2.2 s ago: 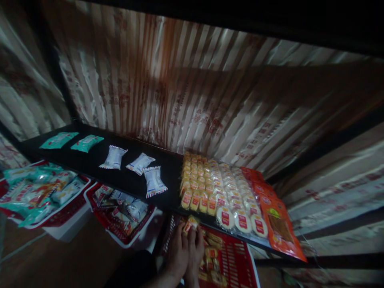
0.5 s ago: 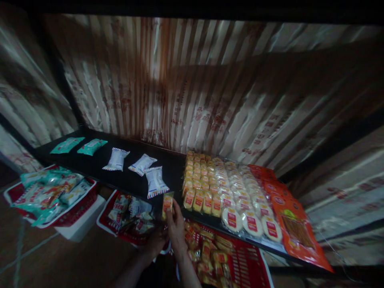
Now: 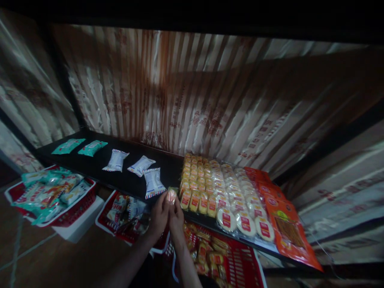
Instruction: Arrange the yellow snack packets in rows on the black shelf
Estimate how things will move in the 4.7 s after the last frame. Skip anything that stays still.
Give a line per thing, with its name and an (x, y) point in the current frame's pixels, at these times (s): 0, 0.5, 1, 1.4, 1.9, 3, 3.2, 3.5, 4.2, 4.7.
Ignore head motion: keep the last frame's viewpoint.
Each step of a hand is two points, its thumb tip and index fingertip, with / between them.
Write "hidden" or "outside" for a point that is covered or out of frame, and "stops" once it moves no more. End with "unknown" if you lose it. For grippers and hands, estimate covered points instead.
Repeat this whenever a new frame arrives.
yellow snack packet: (172, 196) (171, 197) (170, 194) (170, 192) (167, 192) (172, 190) (170, 190) (169, 190) (170, 189) (167, 184)
left hand: (167, 201)/(168, 192) (166, 203)/(168, 197) (165, 198)/(167, 194) (164, 195)/(169, 194) (160, 193)/(164, 192) (165, 193)/(168, 191) (167, 195)/(168, 191) (166, 194)/(169, 192) (166, 196)/(167, 194) (164, 191)/(166, 189)

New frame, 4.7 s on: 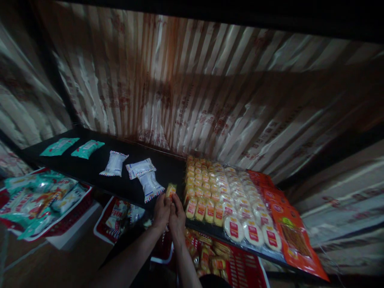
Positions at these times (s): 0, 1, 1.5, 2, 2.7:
yellow snack packet: (171, 191) (175, 176) (178, 168) (181, 163) (183, 159)
left hand: (167, 198)/(169, 196) (171, 182)/(174, 179) unknown
right hand: (172, 204)/(172, 195) (173, 185)/(173, 181) (178, 176)/(177, 173) (179, 168)/(180, 166) (181, 164)/(180, 162)

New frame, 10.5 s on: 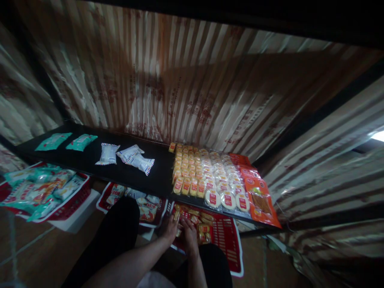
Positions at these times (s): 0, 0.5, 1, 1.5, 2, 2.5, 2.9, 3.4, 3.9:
yellow snack packet: hidden (175, 217) (169, 210) (167, 203) (163, 190) (161, 178) (163, 172) (164, 169) (167, 163)

